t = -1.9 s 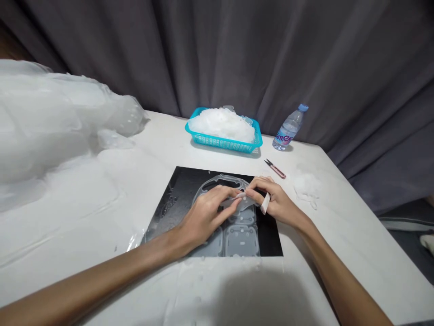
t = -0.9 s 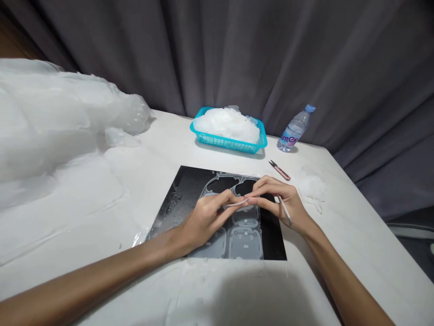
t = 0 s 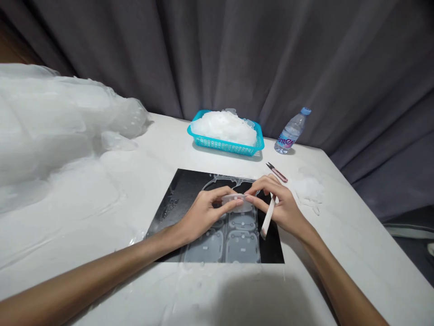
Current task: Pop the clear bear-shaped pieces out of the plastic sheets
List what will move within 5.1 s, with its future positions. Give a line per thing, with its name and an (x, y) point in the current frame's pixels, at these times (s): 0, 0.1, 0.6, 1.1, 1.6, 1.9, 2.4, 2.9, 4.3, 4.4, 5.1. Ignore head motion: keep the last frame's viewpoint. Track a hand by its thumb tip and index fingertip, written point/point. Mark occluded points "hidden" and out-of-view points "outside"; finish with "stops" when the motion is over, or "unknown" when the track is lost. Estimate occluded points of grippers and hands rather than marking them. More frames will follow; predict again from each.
white craft knife: (269, 216) (268, 216) (256, 215) (261, 216) (253, 214) (257, 216) (256, 223) (256, 215) (268, 187) (269, 170) (283, 207)
clear molded plastic sheet: (225, 227) (225, 227) (225, 227) (225, 227) (225, 227) (225, 227) (225, 227) (225, 227) (224, 231) (222, 228) (215, 222)
clear bear-shaped piece: (237, 201) (236, 202) (231, 193) (234, 196) (225, 192) (228, 199) (230, 195) (226, 199) (255, 171) (255, 157) hidden
left hand: (243, 202)/(240, 205) (241, 200)/(240, 205) (235, 190)/(229, 196) (240, 195)/(242, 201) (234, 188)/(230, 188) (237, 194)/(233, 196) (237, 197)/(229, 201) (237, 194)/(223, 185) (249, 227)/(244, 195) (244, 246)/(247, 205) (233, 219)/(241, 192)
right hand: (246, 198)/(246, 199) (247, 197)/(245, 198) (242, 203)/(249, 200) (244, 198)/(248, 199) (240, 202)/(242, 201) (238, 204)/(236, 192) (245, 195)/(240, 194) (242, 197)/(242, 194) (267, 169)/(265, 170) (267, 153)/(266, 153) (251, 192)/(254, 198)

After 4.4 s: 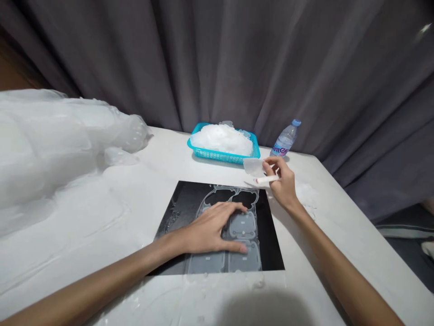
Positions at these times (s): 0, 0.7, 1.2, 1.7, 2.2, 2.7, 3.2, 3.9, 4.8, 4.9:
white craft knife: (267, 179) (282, 214) (273, 221) (268, 225) (267, 225) (269, 230) (267, 229) (273, 227) (234, 193) (237, 193)
clear bear-shaped piece: (242, 225) (242, 225) (242, 225) (242, 225) (242, 225) (242, 225) (242, 225) (229, 220) (230, 209) (229, 209)
left hand: (248, 254)/(249, 214) (236, 228)/(242, 201) (241, 232)/(243, 209) (242, 231)/(242, 207) (242, 231)/(243, 206) (242, 231)/(245, 204) (241, 229)/(238, 188) (230, 199)/(228, 205) (229, 214)/(228, 220) (227, 207)/(223, 214)
right hand: (265, 163)/(264, 163) (252, 201)/(255, 207) (245, 217)/(245, 216) (243, 221)/(244, 221) (243, 220)/(243, 223) (247, 221)/(244, 224) (243, 213)/(235, 212) (243, 222)/(231, 216) (235, 187)/(235, 191) (237, 186)/(238, 191)

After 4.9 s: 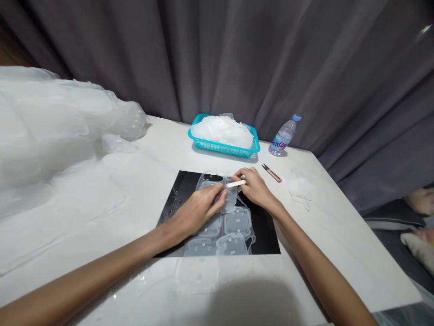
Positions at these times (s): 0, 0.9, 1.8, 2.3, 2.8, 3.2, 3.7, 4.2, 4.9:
white craft knife: (236, 184) (249, 210) (253, 201) (266, 193) (269, 212) (269, 213) (260, 202) (243, 196) (243, 196)
red thread snips: (272, 173) (272, 173) (272, 173) (272, 173) (272, 173) (272, 173) (272, 173) (271, 173) (256, 192)
clear bear-shaped piece: (230, 197) (225, 200) (227, 205) (234, 210) (236, 207) (236, 206) (226, 206) stops
left hand: (227, 196)/(223, 202) (234, 198)/(223, 190) (236, 198)/(232, 197) (234, 209)/(240, 204) (233, 203)/(233, 202) (232, 204)/(233, 204) (236, 204)/(237, 202) (236, 208)/(236, 205) (232, 210)/(236, 207)
right hand: (236, 177)/(237, 181) (234, 206)/(235, 203) (236, 197)/(235, 203) (254, 181)/(251, 178) (245, 202)/(245, 201) (246, 202)/(247, 202) (245, 198)/(244, 193) (266, 175)/(270, 168) (255, 195)/(249, 198)

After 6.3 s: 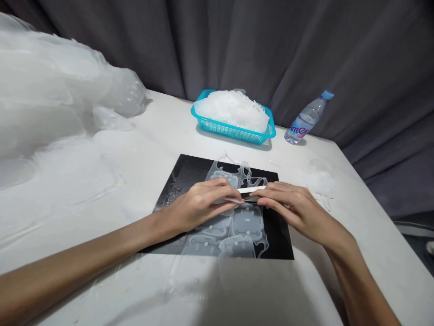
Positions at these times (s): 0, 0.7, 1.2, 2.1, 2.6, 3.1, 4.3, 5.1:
red thread snips: (253, 198) (252, 200) (255, 200) (252, 201) (252, 201) (253, 201) (294, 168) (281, 174)
right hand: (262, 202)/(248, 198) (262, 202)/(251, 202) (263, 202)/(251, 199) (263, 203)/(250, 201) (261, 204)/(250, 202) (262, 202)/(253, 203) (280, 167)/(279, 178) (261, 180)/(266, 189)

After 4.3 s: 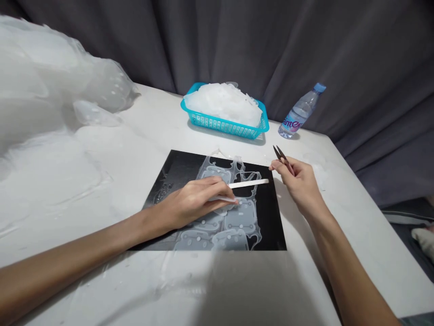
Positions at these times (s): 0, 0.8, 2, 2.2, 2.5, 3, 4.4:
red thread snips: (283, 160) (269, 166) (258, 179) (255, 178) (254, 177) (254, 178) (277, 156)
left hand: (230, 204)/(233, 202) (230, 205)/(234, 204) (231, 212)/(230, 205) (231, 212)/(231, 201) (231, 210)/(241, 200) (231, 209)/(234, 199) (216, 212)/(221, 181)
right hand: (272, 161)/(271, 172) (252, 174)/(258, 183) (240, 196)/(243, 201) (240, 193)/(242, 200) (240, 192)/(242, 198) (240, 194)/(244, 200) (275, 160)/(271, 152)

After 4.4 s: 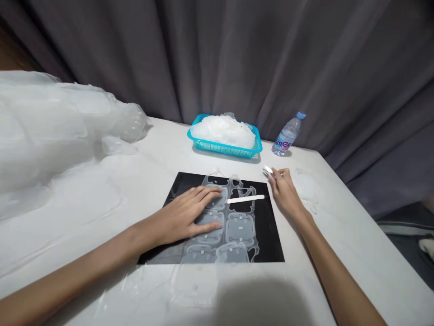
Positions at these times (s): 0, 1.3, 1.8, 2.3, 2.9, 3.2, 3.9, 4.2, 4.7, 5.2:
white craft knife: (245, 198) (264, 180) (242, 217) (240, 220) (234, 229) (235, 231) (233, 234) (234, 238) (261, 197) (237, 246)
red thread snips: (273, 173) (263, 182) stops
clear molded plastic sheet: (224, 225) (224, 225) (224, 225) (224, 225) (224, 225) (224, 225) (224, 225) (224, 225) (223, 230) (210, 234)
clear bear-shaped piece: (215, 192) (215, 192) (215, 192) (215, 192) (215, 192) (215, 192) (215, 192) (209, 199) (232, 184) (207, 207)
left hand: (221, 226)/(225, 198) (213, 227)/(217, 206) (215, 225)/(217, 202) (216, 226)/(217, 202) (216, 225)/(217, 201) (215, 227)/(218, 205) (214, 212)/(200, 203) (213, 207)/(203, 198) (213, 210)/(200, 204) (212, 200)/(210, 214)
right hand: (272, 176)/(269, 169) (264, 193)/(267, 197) (220, 212)/(220, 214) (219, 218)/(218, 220) (217, 220)/(212, 221) (219, 219)/(212, 221) (218, 217)/(210, 207) (218, 218)/(210, 209) (245, 178)/(240, 178) (212, 228)/(202, 221)

